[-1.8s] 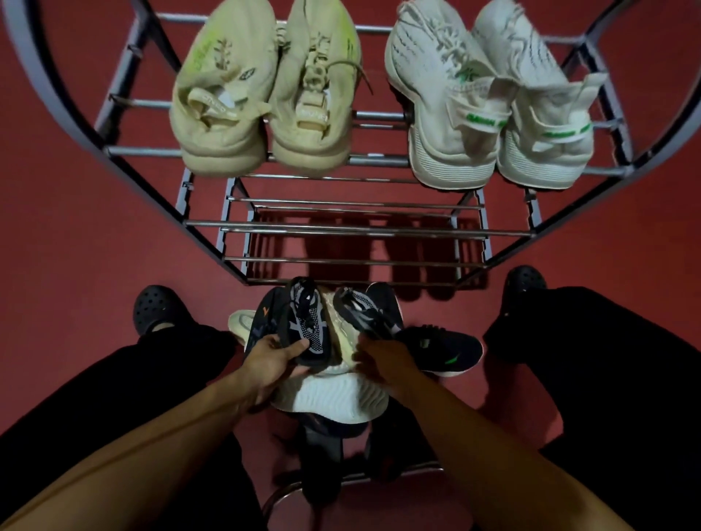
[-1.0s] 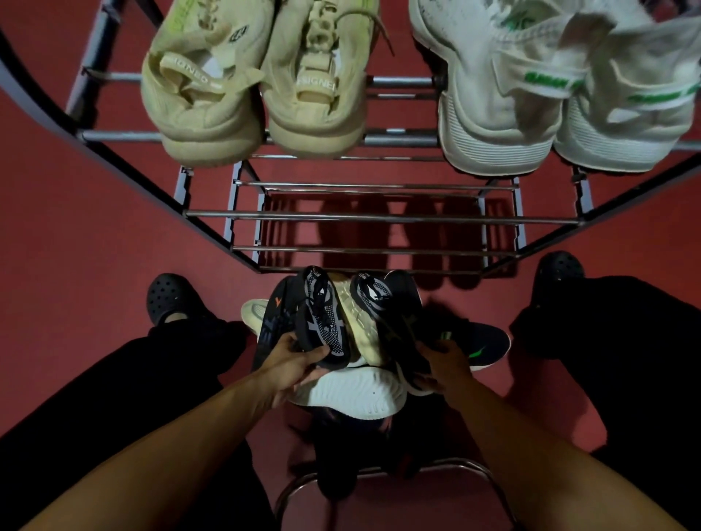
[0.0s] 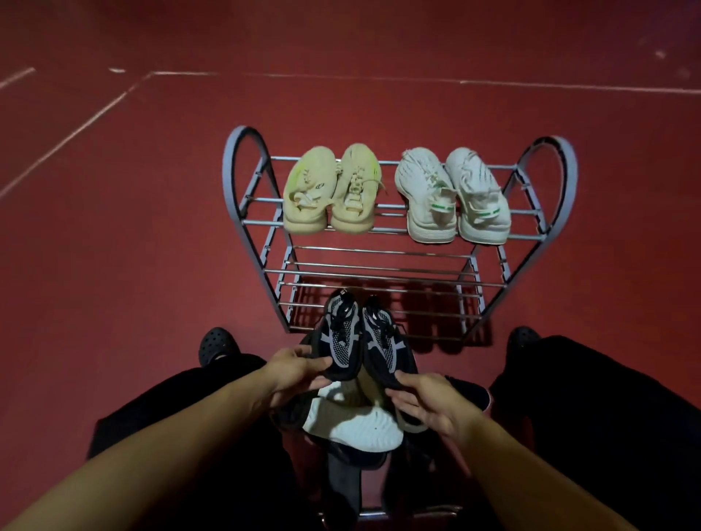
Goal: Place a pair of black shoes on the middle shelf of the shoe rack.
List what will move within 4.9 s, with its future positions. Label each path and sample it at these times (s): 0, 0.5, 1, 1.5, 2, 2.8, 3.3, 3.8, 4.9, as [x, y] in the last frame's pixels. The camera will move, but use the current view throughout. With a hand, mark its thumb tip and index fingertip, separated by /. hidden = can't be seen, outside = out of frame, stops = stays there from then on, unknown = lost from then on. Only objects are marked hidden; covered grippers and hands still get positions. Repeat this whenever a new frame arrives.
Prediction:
black shoe with gray mesh: [341, 334] [321, 317] [313, 284] [316, 261] stops
black shoe with gray mesh: [384, 343] [376, 321] [364, 282] [361, 262] stops
black shoe with orange marks: [296, 403] [296, 403] [296, 403] [296, 403] [296, 403] [302, 387] [303, 396] [300, 393] [299, 389]
white sneaker: [353, 426] [353, 426] [353, 426] [353, 426] [353, 426] [353, 426] [353, 426] [342, 420] [360, 369]
left hand: [334, 365]/[331, 358] [312, 359]/[305, 343] [309, 318]/[302, 306] [311, 280]/[302, 268] [307, 275]/[297, 256] [299, 369]/[280, 379] [296, 393]/[293, 394] [280, 381]/[281, 381] [285, 377]/[283, 380]
right hand: [393, 376]/[387, 380] [387, 362]/[380, 362] [374, 316]/[370, 312] [368, 281]/[365, 279] [362, 278]/[368, 284] [372, 380]/[375, 381] [383, 384]/[383, 383] [343, 420]/[357, 403] [390, 388]/[401, 377]

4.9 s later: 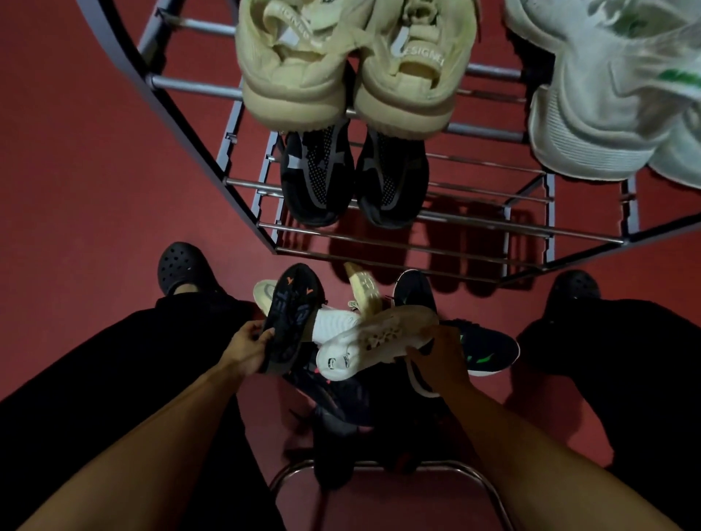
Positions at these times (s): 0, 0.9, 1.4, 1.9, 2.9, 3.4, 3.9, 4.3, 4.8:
black shoe with orange marks: [290, 319] [296, 316] [294, 316] [294, 318] [314, 326] [323, 324] [340, 376] [353, 322] [352, 332]
black shoe with orange marks: [334, 449] [334, 449] [334, 449] [345, 426] [371, 380] [412, 343] [427, 348] [425, 342] [421, 341]
left hand: [271, 328]/[268, 328] [288, 331]/[285, 334] [284, 335]/[281, 332] [284, 334]/[283, 335] [294, 345]/[298, 337] [300, 336]/[305, 329] [328, 356]/[331, 351] [370, 352]/[372, 361] [363, 367]/[362, 361]
right hand: [408, 350]/[423, 334] [395, 424]/[399, 427] [327, 455]/[334, 449] [346, 418]/[348, 437] [379, 370]/[391, 367] [435, 329]/[430, 336] [400, 343]/[401, 351] [390, 351]/[386, 366] [438, 381]/[439, 380]

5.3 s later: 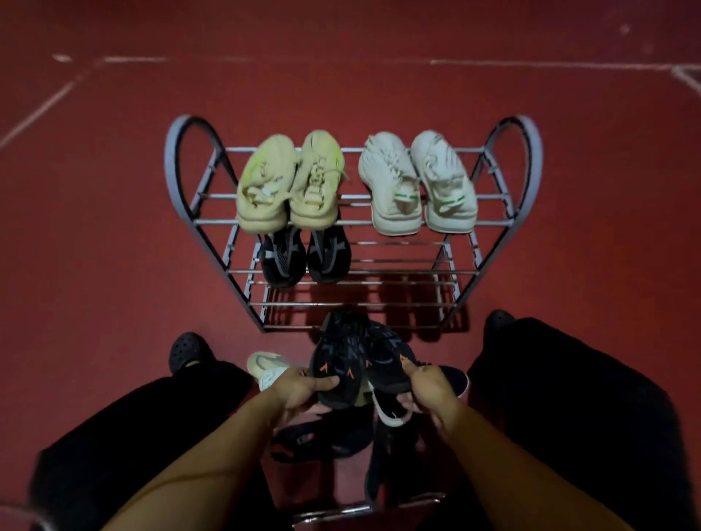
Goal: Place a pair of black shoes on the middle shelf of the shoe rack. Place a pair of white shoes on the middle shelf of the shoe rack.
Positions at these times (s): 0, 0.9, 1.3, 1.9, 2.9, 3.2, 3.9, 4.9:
black shoe with orange marks: [338, 359] [378, 302] [387, 268] [385, 261] [384, 250] stops
black shoe with orange marks: [387, 355] [448, 298] [443, 266] [438, 255] [433, 252] stops
white sneaker: [349, 374] [349, 374] [349, 374] [349, 374] [340, 377] [341, 386] [345, 396] [319, 384]
white sneaker: [274, 378] [274, 378] [274, 378] [274, 378] [309, 378] [296, 391] [298, 389] [331, 352]
left hand: [339, 385]/[339, 386] [381, 336]/[380, 331] [391, 284]/[389, 274] [390, 265]/[372, 252] [297, 369]/[292, 372] [278, 384]/[265, 369] [283, 351]/[273, 371] [336, 374]/[319, 330]
right hand: [404, 361]/[400, 387] [481, 321]/[461, 345] [461, 276]/[451, 280] [444, 272]/[454, 260] [353, 366]/[356, 353] [352, 373]/[359, 353] [354, 359]/[352, 351] [324, 349]/[323, 333]

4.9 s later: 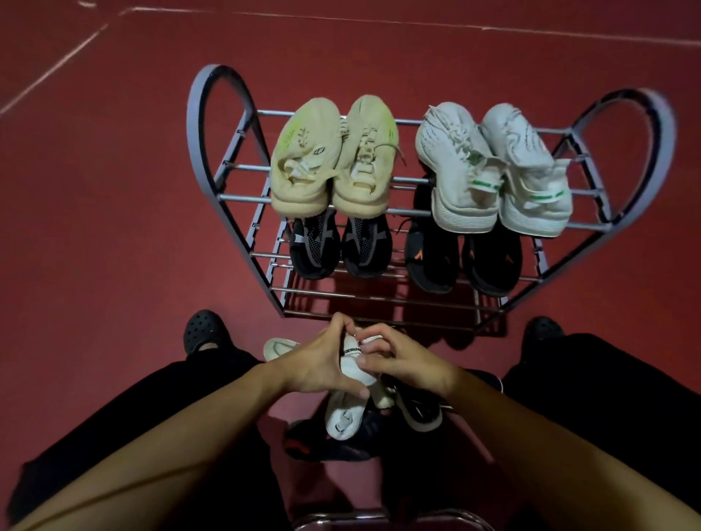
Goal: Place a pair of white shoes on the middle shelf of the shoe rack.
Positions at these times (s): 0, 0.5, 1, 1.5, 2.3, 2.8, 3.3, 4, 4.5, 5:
white sneaker: [347, 396] [353, 398] [350, 386] [340, 382] [340, 391] [338, 384] [331, 376] stops
white sneaker: [359, 356] [394, 362] [398, 371] [386, 388] [382, 389] [377, 403] [356, 419] [352, 422] [340, 428] [335, 432]
left hand: [371, 393]/[353, 337] [367, 360]/[360, 308] [337, 408]/[341, 404] [343, 410]/[344, 420] [331, 441]/[331, 429] [344, 404]/[338, 405] [360, 398]/[325, 411] [325, 391]/[322, 399] [331, 398]/[325, 390] [304, 415]/[304, 405]
right hand: [359, 362]/[357, 340] [390, 369]/[398, 359] [408, 383]/[419, 395] [402, 412]/[402, 399] [387, 416]/[392, 413] [375, 398]/[373, 393] [338, 381]/[342, 385] [338, 376]/[338, 383] [331, 379]/[323, 394] [351, 392]/[348, 393]

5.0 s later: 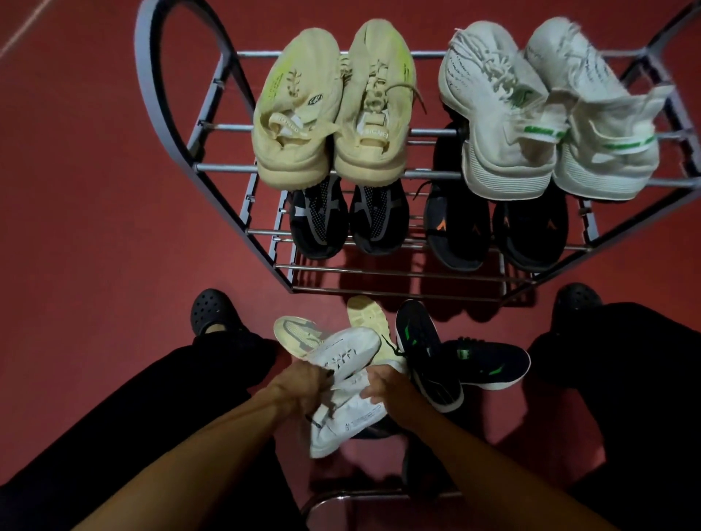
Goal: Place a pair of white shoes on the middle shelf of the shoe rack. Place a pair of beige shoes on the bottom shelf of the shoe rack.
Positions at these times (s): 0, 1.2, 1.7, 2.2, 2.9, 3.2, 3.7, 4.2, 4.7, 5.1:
white sneaker: [340, 357] [435, 396] [395, 323] [385, 287] [390, 283] [386, 288] [387, 284] [385, 276] [386, 261] [385, 268]
white sneaker: [353, 409] [369, 397] [348, 308] [345, 295] [343, 297] [341, 297] [337, 278] [333, 277] [337, 264] [337, 269]
left hand: [319, 400]/[318, 389] [331, 318]/[326, 296] [337, 313]/[341, 323] [345, 310]/[347, 307] [341, 312]/[343, 307] [339, 311]/[341, 307] [333, 282]/[330, 275] [336, 308]/[334, 302] [333, 289]/[333, 274] [330, 316]/[330, 311]
right hand: [367, 377]/[364, 377] [371, 334]/[409, 346] [370, 261]/[382, 281] [395, 286]/[411, 280] [392, 302]/[402, 290] [402, 303]/[408, 302] [404, 269]/[400, 272] [386, 306]/[381, 311] [387, 284]/[385, 287] [398, 316]/[394, 323]

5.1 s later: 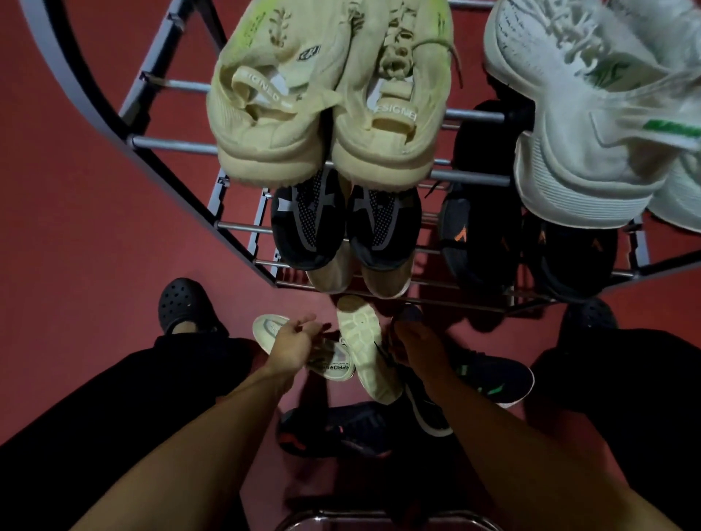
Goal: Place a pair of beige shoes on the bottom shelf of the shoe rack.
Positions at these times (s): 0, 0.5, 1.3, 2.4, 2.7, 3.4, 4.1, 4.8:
beige sneaker with gray trim: [368, 348] [360, 335] [332, 351] [353, 415] [338, 447] [249, 358] [229, 371] [232, 382]
beige sneaker with gray trim: [303, 347] [303, 347] [303, 347] [303, 347] [303, 347] [296, 349] [290, 350] [337, 366]
left hand: [317, 325]/[317, 318] [325, 369]/[323, 361] [324, 347]/[329, 360] [345, 349]/[358, 376] [359, 371]/[325, 398] [283, 354]/[294, 358] [269, 387]/[269, 388] [271, 383]/[271, 382]
right hand: [395, 330]/[390, 339] [356, 359]/[369, 352] [358, 348]/[353, 344] [353, 402]/[356, 390] [353, 382]/[363, 365] [317, 356]/[316, 362] [319, 371]/[345, 356] [375, 363]/[375, 368]

